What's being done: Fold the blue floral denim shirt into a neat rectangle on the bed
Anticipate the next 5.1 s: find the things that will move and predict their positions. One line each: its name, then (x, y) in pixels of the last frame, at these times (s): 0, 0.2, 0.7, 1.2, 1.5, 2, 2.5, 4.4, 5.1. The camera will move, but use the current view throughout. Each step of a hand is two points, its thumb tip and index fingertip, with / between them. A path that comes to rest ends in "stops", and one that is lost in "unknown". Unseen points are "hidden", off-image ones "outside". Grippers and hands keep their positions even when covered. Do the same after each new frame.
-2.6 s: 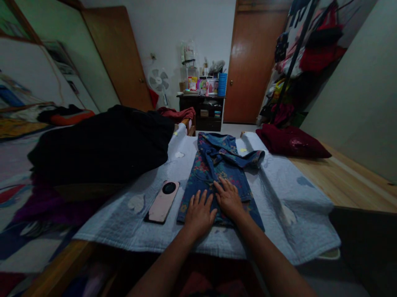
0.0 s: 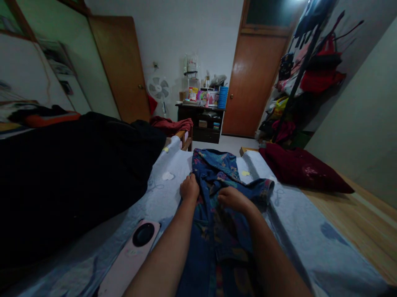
blue floral denim shirt: (217, 205) (216, 202) (217, 199) stops
left hand: (193, 179)/(195, 178) (194, 179)/(198, 175) (200, 176)/(203, 172) (205, 181)/(203, 173) (205, 182)/(202, 173) (202, 179)/(203, 172) (203, 184)/(206, 175) (205, 180)/(208, 175) (205, 181)/(205, 175)
right hand: (220, 198)/(219, 205) (231, 177)/(229, 178) (238, 182)/(237, 183) (243, 177)/(241, 175) (235, 177)/(245, 167) (233, 177)/(229, 174) (244, 177)/(243, 173) unknown

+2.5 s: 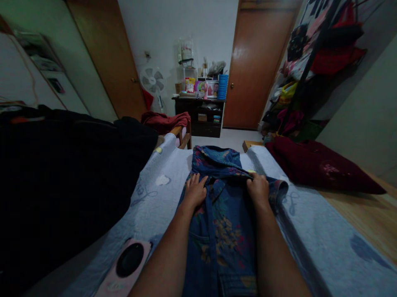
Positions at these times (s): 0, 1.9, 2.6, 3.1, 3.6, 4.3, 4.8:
left hand: (203, 188)/(206, 177) (206, 184)/(208, 177) (205, 184)/(205, 176) (197, 174)/(199, 171) (194, 169)/(191, 163) (193, 169)/(193, 166) (196, 169)/(194, 164)

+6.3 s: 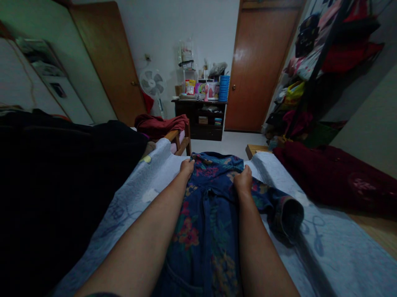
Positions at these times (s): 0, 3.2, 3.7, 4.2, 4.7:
left hand: (195, 160)/(197, 162) (189, 154)/(190, 151) (209, 171)/(203, 163) (207, 167)/(200, 161) (202, 170)/(203, 169)
right hand: (241, 175)/(245, 164) (242, 173)/(247, 166) (226, 176)/(225, 173) (225, 179)/(233, 173) (235, 174)/(237, 166)

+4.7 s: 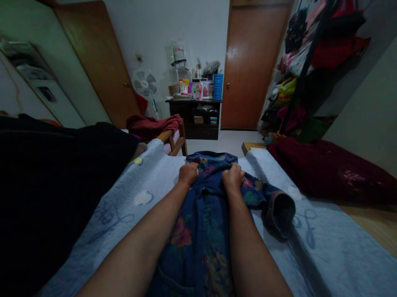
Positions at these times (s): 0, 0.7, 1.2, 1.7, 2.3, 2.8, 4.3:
blue floral denim shirt: (206, 219) (206, 218) (206, 218) (205, 218) (205, 217) (208, 216) (204, 234)
left hand: (196, 169)/(198, 168) (187, 164)/(187, 153) unknown
right hand: (229, 172)/(231, 164) (235, 167)/(233, 164) (236, 167)/(234, 163) (234, 170)/(233, 163) (232, 171)/(234, 162) (220, 174)/(222, 168) (198, 220)/(195, 214)

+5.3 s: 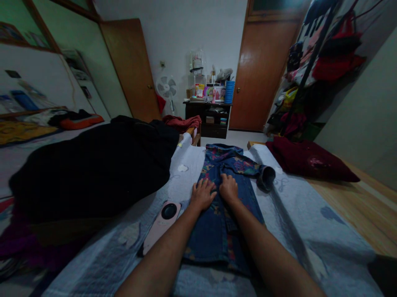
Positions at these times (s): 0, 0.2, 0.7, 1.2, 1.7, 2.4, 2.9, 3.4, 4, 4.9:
blue floral denim shirt: (222, 188) (222, 188) (224, 188) (225, 189) (225, 190) (225, 192) (226, 194) stops
left hand: (216, 192)/(214, 184) (216, 194)/(214, 184) (212, 196)/(214, 186) (214, 205)/(214, 191) (214, 213)/(215, 198) (212, 226)/(210, 208) (212, 227)/(209, 208) (207, 234)/(204, 213) (220, 246)/(222, 225) (219, 248)/(217, 224)
right hand: (223, 183)/(221, 177) (219, 184)/(216, 178) (218, 197)/(215, 188) (216, 203)/(213, 192) (215, 214)/(215, 200) (213, 240)/(213, 217) (214, 255)/(216, 223) (224, 254)/(218, 226) (224, 252)/(221, 225) (222, 243)/(220, 222)

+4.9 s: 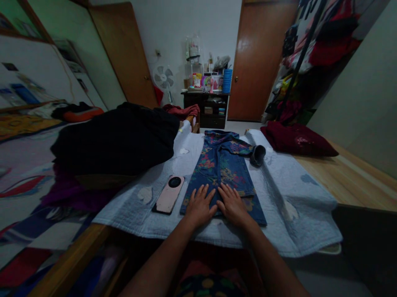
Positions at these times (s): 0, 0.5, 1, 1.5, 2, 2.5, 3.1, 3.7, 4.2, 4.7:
left hand: (216, 205)/(215, 190) (209, 205)/(204, 190) (209, 192)/(213, 183) (218, 179)/(220, 171) (220, 171)/(218, 162) (212, 170)/(211, 162) (203, 168)/(203, 156) (212, 171)/(211, 162) (206, 168)/(210, 167) (202, 168)/(205, 163)
right hand: (218, 201)/(217, 188) (217, 203)/(218, 188) (217, 203)/(218, 188) (217, 202)/(218, 188) (216, 203)/(217, 188) (222, 201)/(218, 194) (207, 168)/(207, 161) (215, 161)/(216, 155) (216, 162)/(212, 157) (207, 166)/(210, 160)

